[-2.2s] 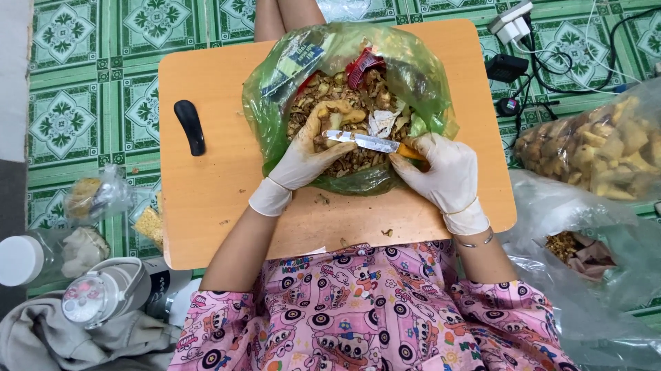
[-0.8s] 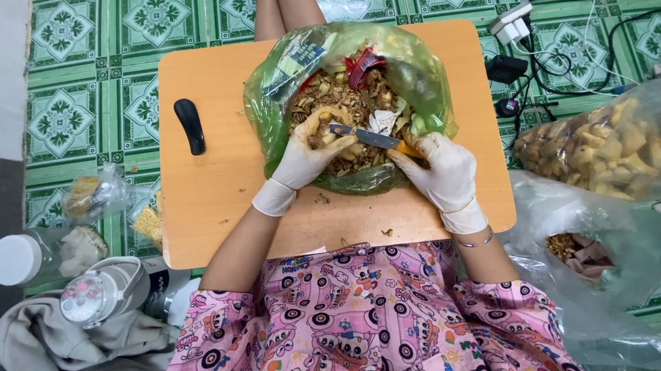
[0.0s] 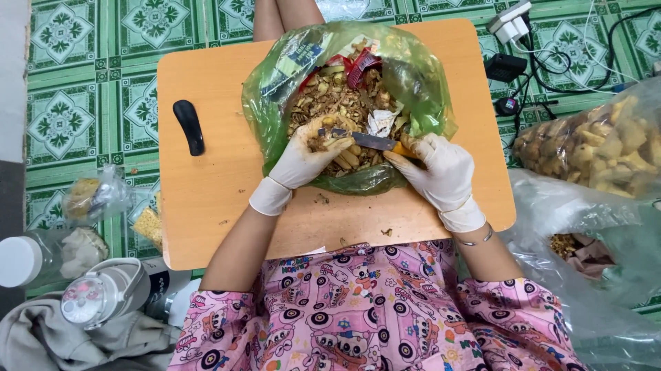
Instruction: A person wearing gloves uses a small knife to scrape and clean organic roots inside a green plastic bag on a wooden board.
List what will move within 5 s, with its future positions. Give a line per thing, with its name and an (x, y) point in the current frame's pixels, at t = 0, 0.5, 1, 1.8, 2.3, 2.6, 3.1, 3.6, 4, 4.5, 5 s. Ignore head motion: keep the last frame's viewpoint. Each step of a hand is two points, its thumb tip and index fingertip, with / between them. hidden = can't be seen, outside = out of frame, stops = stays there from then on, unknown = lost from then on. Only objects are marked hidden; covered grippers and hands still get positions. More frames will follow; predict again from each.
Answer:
small knife with orange handle: (376, 142) (377, 142) (395, 130) (405, 117) (395, 131) (393, 127) (396, 128) (394, 131) (410, 124) (384, 142) (383, 137)
knobby piece of ginger root: (330, 133) (330, 134) (335, 127) (337, 123) (337, 130) (340, 131) (341, 133) (341, 133) (344, 132) (339, 137) (342, 139)
left hand: (347, 148)/(347, 122) (350, 148)/(347, 122) (351, 142)/(346, 119) (342, 137)/(333, 108) (344, 142)/(343, 116) (343, 145)/(338, 121) (342, 145)/(338, 123) (345, 144)/(339, 123) (346, 150)/(341, 126) (347, 154)/(347, 128) (344, 158)/(344, 133)
right hand: (391, 151)/(405, 145) (388, 150)/(404, 146) (394, 143)/(413, 140) (425, 127)/(434, 122) (408, 132)/(417, 127) (411, 128)/(415, 126) (417, 125)/(419, 124) (411, 128)/(416, 122) (417, 135)/(420, 117) (401, 150)/(397, 139) (399, 150)/(399, 135)

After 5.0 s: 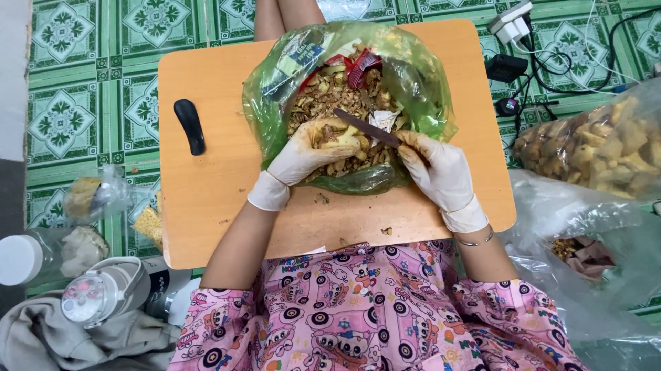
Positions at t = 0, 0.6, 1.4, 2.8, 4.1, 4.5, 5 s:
knobby piece of ginger root: (343, 138) (343, 139) (340, 144) (339, 143) (337, 120) (336, 116) (338, 113)
left hand: (344, 157)/(345, 133) (347, 156)/(350, 134) (342, 156)/(348, 138) (342, 137)/(353, 131) (318, 115)/(336, 91) (322, 116)/(339, 89) (323, 124)/(335, 94)

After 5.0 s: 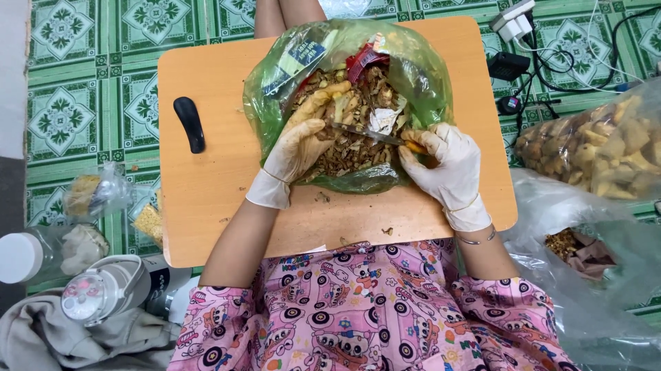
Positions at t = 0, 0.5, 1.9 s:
small knife with orange handle: (384, 138) (380, 149) (376, 152)
left hand: (324, 123)/(336, 92) (325, 119)/(336, 86) (339, 140)/(345, 99)
right hand: (401, 149)/(406, 138) (399, 156)/(403, 142) (385, 157)/(387, 141)

